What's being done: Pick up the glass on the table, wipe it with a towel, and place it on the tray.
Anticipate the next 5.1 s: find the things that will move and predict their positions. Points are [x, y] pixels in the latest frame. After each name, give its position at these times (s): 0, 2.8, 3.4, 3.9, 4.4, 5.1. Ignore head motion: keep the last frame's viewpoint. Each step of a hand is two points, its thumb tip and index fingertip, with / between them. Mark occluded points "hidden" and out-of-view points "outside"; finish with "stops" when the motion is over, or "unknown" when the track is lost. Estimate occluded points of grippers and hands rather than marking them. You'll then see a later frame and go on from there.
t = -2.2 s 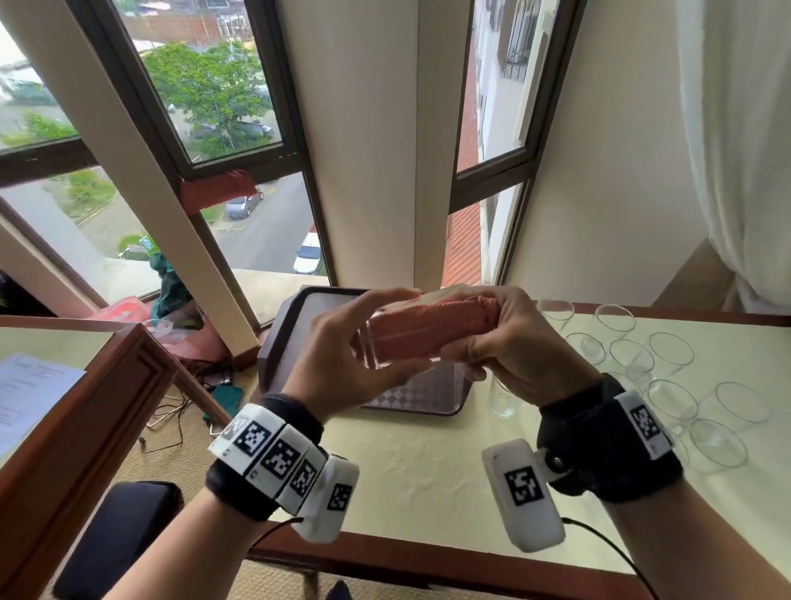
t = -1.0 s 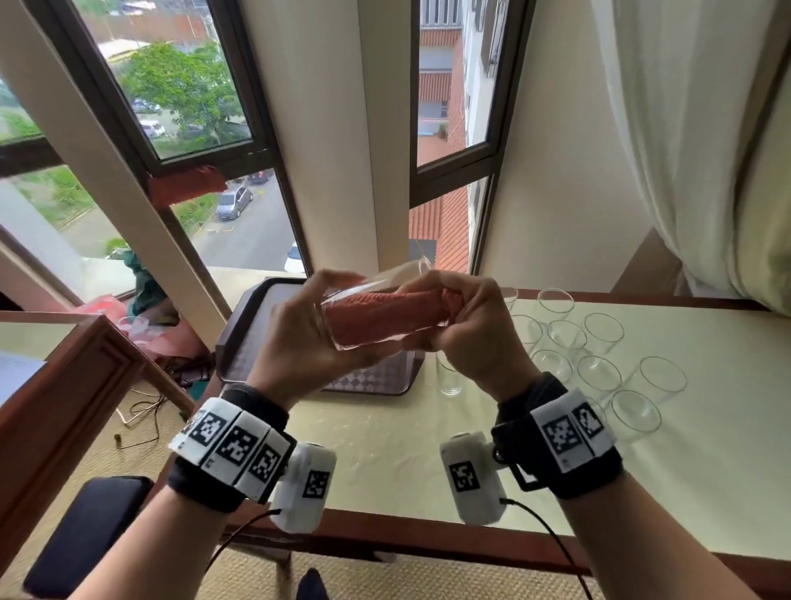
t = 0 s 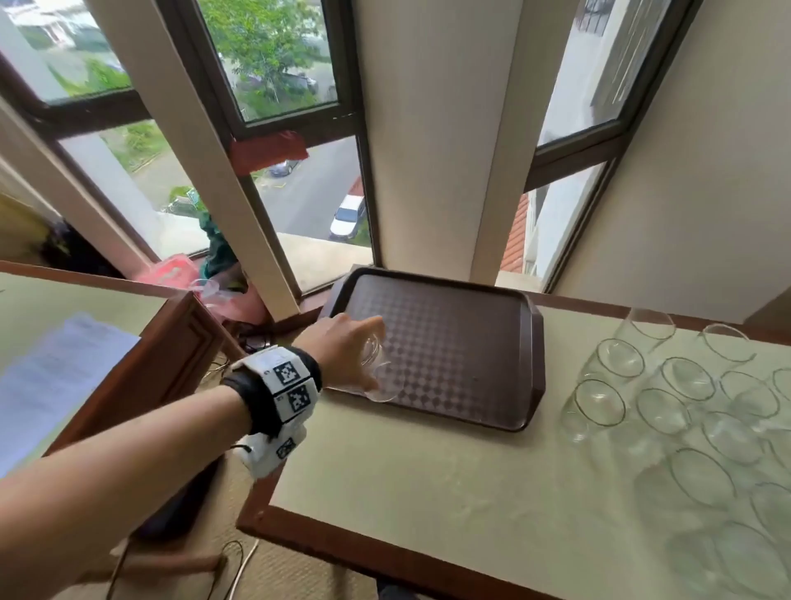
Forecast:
clear drinking glass: [590, 412] hidden [490, 377] [495, 381] [524, 374] [533, 369]
red towel: hidden hidden [532, 352] [536, 366] [555, 365] [565, 368]

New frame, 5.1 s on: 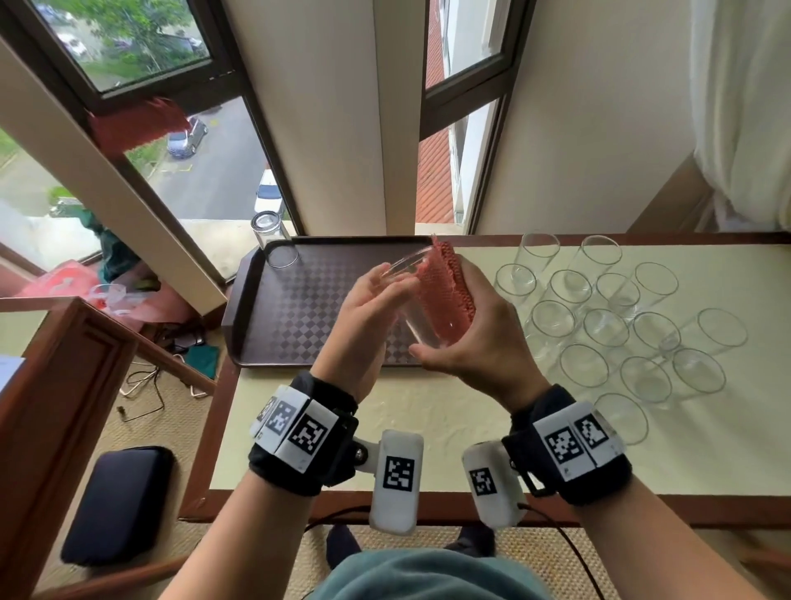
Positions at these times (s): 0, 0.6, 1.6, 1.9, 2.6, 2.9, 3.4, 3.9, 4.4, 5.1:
clear drinking glass: [419, 301] [413, 307] [401, 298] [407, 284] [403, 291] [406, 296] [396, 292] [394, 291] [396, 291] [402, 293]
red towel: [446, 293] [438, 316] [430, 302] [434, 292] [431, 284] [426, 306] [425, 301] [422, 287] [425, 281] [419, 300]
left hand: [427, 281]/[427, 276] [419, 275]/[437, 279] [425, 262]/[369, 244] [413, 265]/[377, 233] [410, 290]/[373, 239] [408, 264]/[407, 244] [408, 275]/[378, 243] [419, 266]/[383, 243] [418, 279]/[371, 240] [409, 272]/[400, 243]
right hand: [401, 345]/[430, 260] [399, 358]/[413, 278] [383, 359]/[404, 259] [392, 345]/[414, 256] [382, 343]/[413, 241] [390, 349]/[394, 267] [387, 349]/[399, 257] [374, 348]/[406, 241] [371, 341]/[410, 234] [385, 342]/[394, 255]

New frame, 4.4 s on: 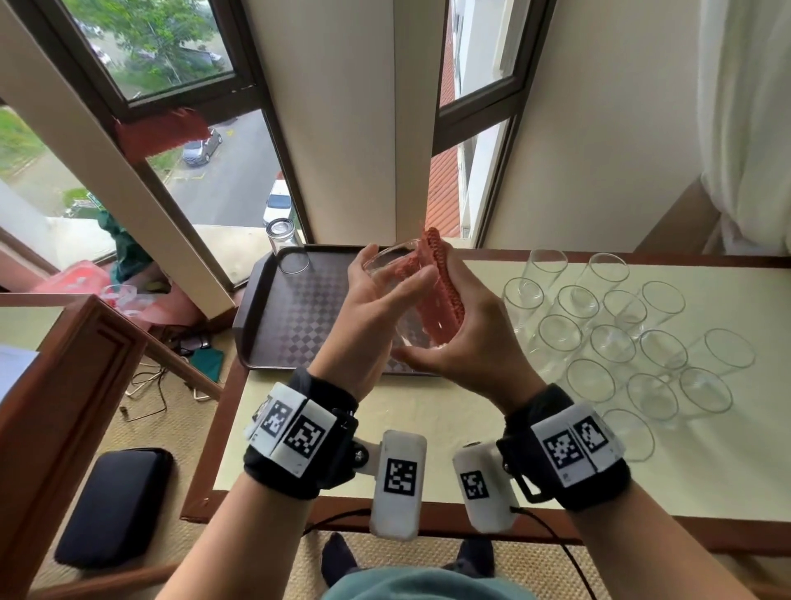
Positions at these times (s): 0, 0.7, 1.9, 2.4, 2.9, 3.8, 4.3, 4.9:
clear drinking glass: [409, 297] [415, 299] [400, 310] [400, 298] [395, 316] [389, 297] [396, 292] [426, 324]
red towel: [439, 288] [433, 306] [424, 312] [420, 307] [415, 328] [411, 296] [424, 287] [447, 322]
left hand: [433, 286]/[386, 247] [424, 278]/[415, 251] [408, 281]/[398, 258] [408, 256]/[402, 254] [392, 289]/[401, 276] [403, 277]/[396, 255] [415, 269]/[411, 261] [423, 342]/[399, 282]
right hand: [385, 343]/[425, 243] [399, 345]/[408, 262] [391, 354]/[397, 268] [389, 357]/[390, 269] [384, 369]/[387, 289] [365, 359]/[393, 262] [378, 344]/[404, 254] [438, 376]/[423, 312]

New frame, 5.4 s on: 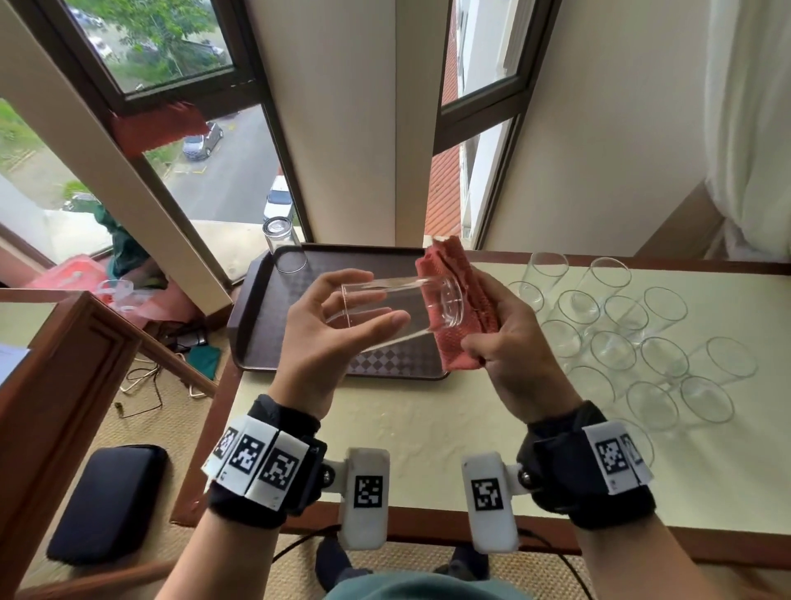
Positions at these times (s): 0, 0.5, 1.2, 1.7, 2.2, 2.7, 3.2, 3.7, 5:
clear drinking glass: [402, 309] [398, 301] [367, 297] [388, 298] [417, 332] [399, 322] [403, 332] [394, 349] [390, 342]
red towel: [455, 302] [444, 288] [428, 293] [436, 282] [442, 304] [430, 328] [436, 342] [457, 353] [431, 340]
left hand: [410, 329]/[375, 281] [403, 320]/[367, 274] [379, 323]/[342, 272] [389, 315]/[356, 263] [449, 365]/[402, 309] [429, 324]/[408, 295] [418, 339]/[380, 283] [402, 370]/[381, 319] [397, 363]/[382, 316]
right hand: [460, 341]/[444, 275] [446, 333]/[433, 257] [436, 342]/[413, 261] [445, 341]/[427, 264] [424, 304]/[433, 280] [445, 293]/[403, 294] [419, 371]/[409, 330] [459, 321]/[438, 326] [446, 332]/[455, 323]

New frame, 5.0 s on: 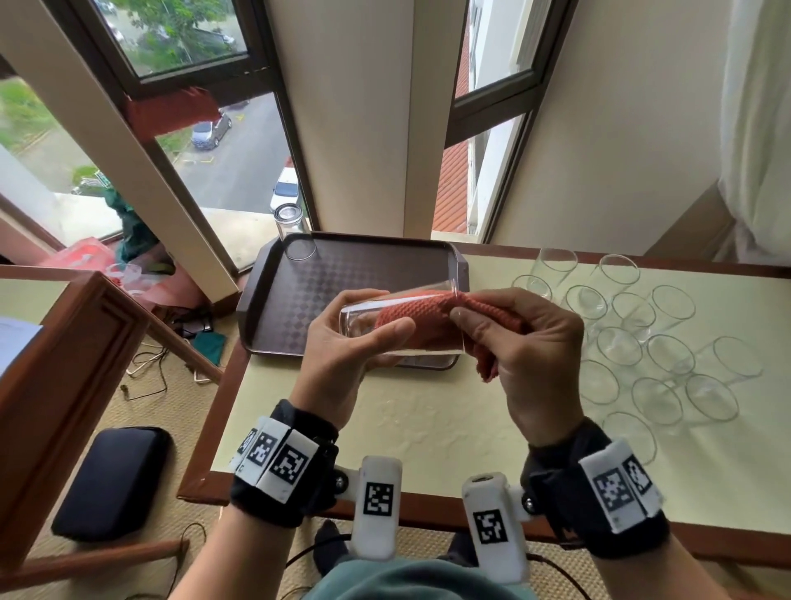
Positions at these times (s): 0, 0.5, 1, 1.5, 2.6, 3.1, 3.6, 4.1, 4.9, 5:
clear drinking glass: [403, 322] [402, 315] [395, 311] [407, 306] [417, 310] [420, 320] [419, 313] [426, 317] [410, 304] [407, 300]
red towel: [442, 322] [423, 321] [418, 317] [427, 309] [432, 312] [430, 317] [431, 312] [438, 317] [424, 309] [418, 307]
left hand: [411, 340]/[394, 297] [402, 304]/[396, 295] [410, 297]/[398, 291] [381, 300]/[411, 302] [421, 349]/[404, 278] [414, 357]/[408, 287] [422, 347]/[410, 284] [446, 361]/[420, 294] [426, 339]/[407, 279] [415, 326]/[401, 274]
right hand: [457, 315]/[467, 305] [423, 353]/[419, 306] [405, 349]/[426, 301] [415, 336]/[428, 288] [440, 345]/[437, 306] [420, 344]/[426, 300] [443, 347]/[426, 301] [450, 351]/[430, 306] [437, 344]/[427, 307] [432, 340]/[426, 305]

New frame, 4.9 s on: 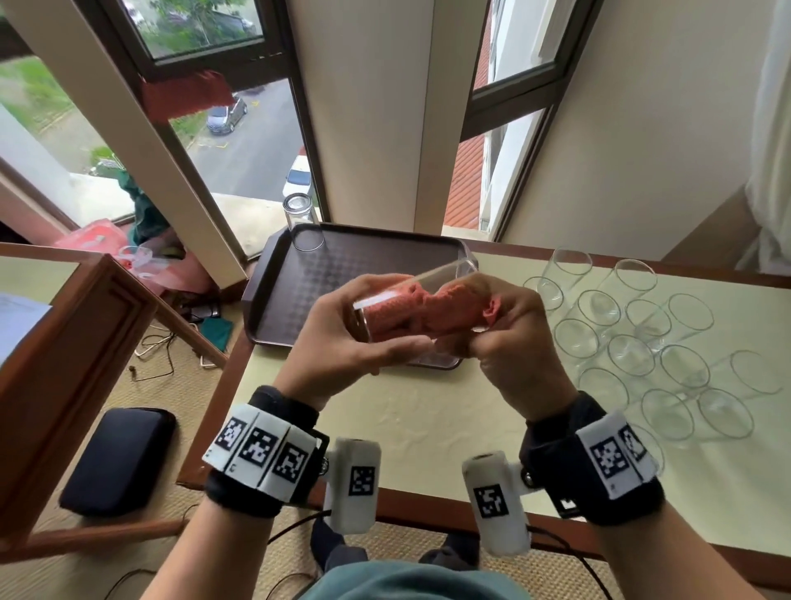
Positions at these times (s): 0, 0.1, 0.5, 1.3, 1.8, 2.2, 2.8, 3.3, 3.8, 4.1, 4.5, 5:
clear drinking glass: [417, 306] [413, 301] [412, 296] [381, 293] [361, 287] [332, 286] [242, 288] [223, 273] [276, 257] [297, 248] [324, 254] [333, 251]
red towel: [430, 310] [424, 309] [424, 303] [393, 294] [374, 289] [348, 293] [254, 287] [243, 277] [293, 262] [326, 254] [348, 258] [356, 253]
left hand: [431, 345]/[414, 279] [420, 331]/[408, 274] [422, 347]/[405, 270] [390, 336]/[374, 271] [377, 325]/[354, 266] [342, 321]/[331, 276] [249, 319]/[243, 265] [212, 306]/[231, 254] [271, 296]/[277, 234] [263, 264]/[296, 224] [307, 282]/[332, 234] [319, 272]/[340, 235]
right hand: [442, 347]/[434, 309] [437, 343]/[433, 308] [445, 334]/[423, 291] [393, 330]/[384, 276] [386, 324]/[368, 281] [377, 323]/[348, 288] [251, 313]/[248, 272] [250, 304]/[239, 266] [297, 290]/[290, 250] [355, 287]/[319, 248] [363, 285]/[346, 250] [386, 279]/[353, 250]

